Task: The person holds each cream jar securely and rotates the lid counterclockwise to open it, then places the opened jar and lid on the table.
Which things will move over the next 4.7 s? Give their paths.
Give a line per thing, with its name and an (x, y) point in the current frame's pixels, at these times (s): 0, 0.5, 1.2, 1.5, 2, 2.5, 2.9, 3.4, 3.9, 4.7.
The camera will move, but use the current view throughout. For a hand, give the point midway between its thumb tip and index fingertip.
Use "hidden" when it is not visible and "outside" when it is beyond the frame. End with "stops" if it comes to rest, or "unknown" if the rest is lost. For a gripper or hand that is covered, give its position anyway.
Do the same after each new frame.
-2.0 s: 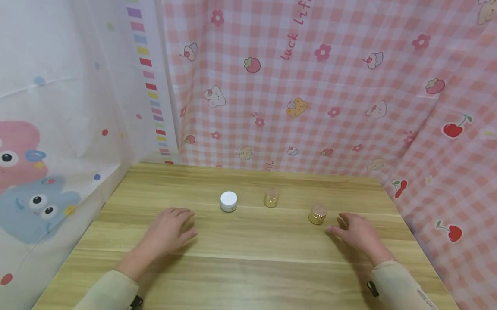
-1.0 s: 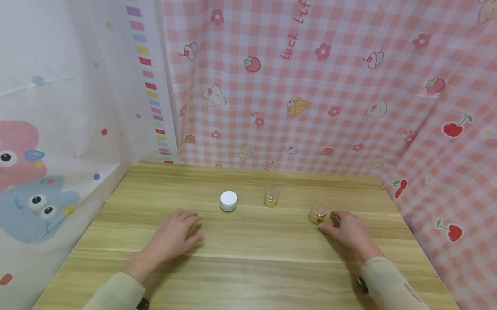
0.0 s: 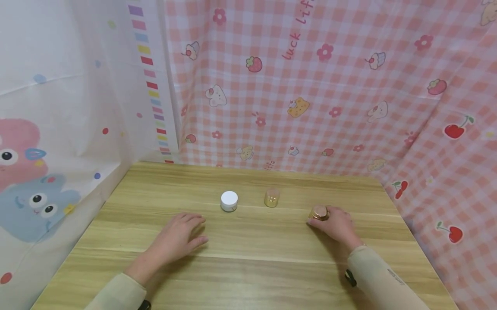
shiny gold cream jar with lid: (319, 214) (321, 214) (328, 210) (330, 205) (324, 204) (305, 205) (293, 204) (270, 217) (262, 229) (258, 234)
left hand: (207, 225) (207, 225) (207, 222) (210, 220) (215, 217) (223, 216) (231, 212) (246, 212) (253, 218) (256, 227)
right hand: (310, 214) (311, 215) (319, 213) (321, 209) (311, 207) (298, 204) (286, 204) (266, 215) (255, 227) (251, 234)

